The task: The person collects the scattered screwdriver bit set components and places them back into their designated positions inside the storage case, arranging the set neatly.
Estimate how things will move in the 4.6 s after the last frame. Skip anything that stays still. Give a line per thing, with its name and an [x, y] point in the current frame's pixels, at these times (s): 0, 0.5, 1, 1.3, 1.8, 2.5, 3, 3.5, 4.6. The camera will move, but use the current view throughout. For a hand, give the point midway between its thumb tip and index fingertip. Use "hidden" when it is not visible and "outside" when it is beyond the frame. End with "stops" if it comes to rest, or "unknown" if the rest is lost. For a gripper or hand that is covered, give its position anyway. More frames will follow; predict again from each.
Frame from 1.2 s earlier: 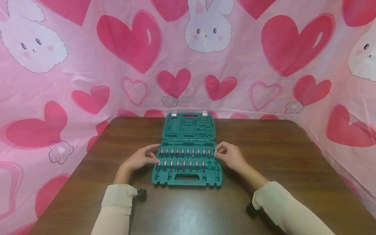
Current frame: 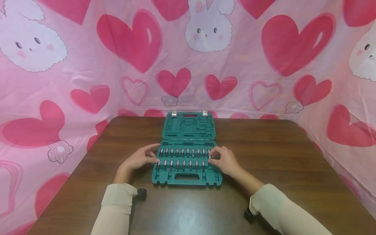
left hand: [158, 153] [159, 153] [158, 153] [158, 153] [158, 153] [159, 152] [158, 152] [159, 148] [164, 136]
right hand: [209, 160] [208, 163] [209, 163] [209, 162] [209, 161] [209, 160] [214, 151] [215, 139] [213, 132]

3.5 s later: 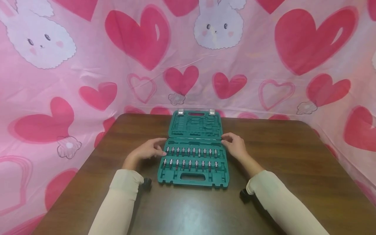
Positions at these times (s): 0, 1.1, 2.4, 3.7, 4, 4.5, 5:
left hand: [165, 147] [170, 134] [167, 114] [166, 104] [165, 106] [164, 111] [163, 119]
right hand: [222, 139] [220, 132] [223, 122] [224, 108] [224, 107] [224, 110] [223, 119]

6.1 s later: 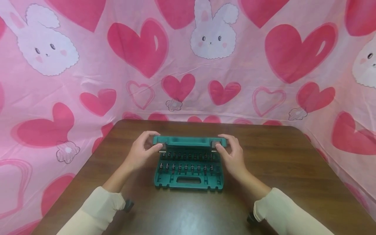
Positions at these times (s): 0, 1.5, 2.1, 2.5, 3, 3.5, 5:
green plastic tool case: [189, 158] [190, 152] [191, 152] [191, 151] [191, 151] [191, 151] [191, 148]
left hand: [159, 140] [164, 150] [166, 156] [166, 158] [168, 159] [169, 159] [172, 160]
right hand: [218, 140] [214, 153] [213, 159] [212, 162] [211, 164] [211, 165] [210, 162]

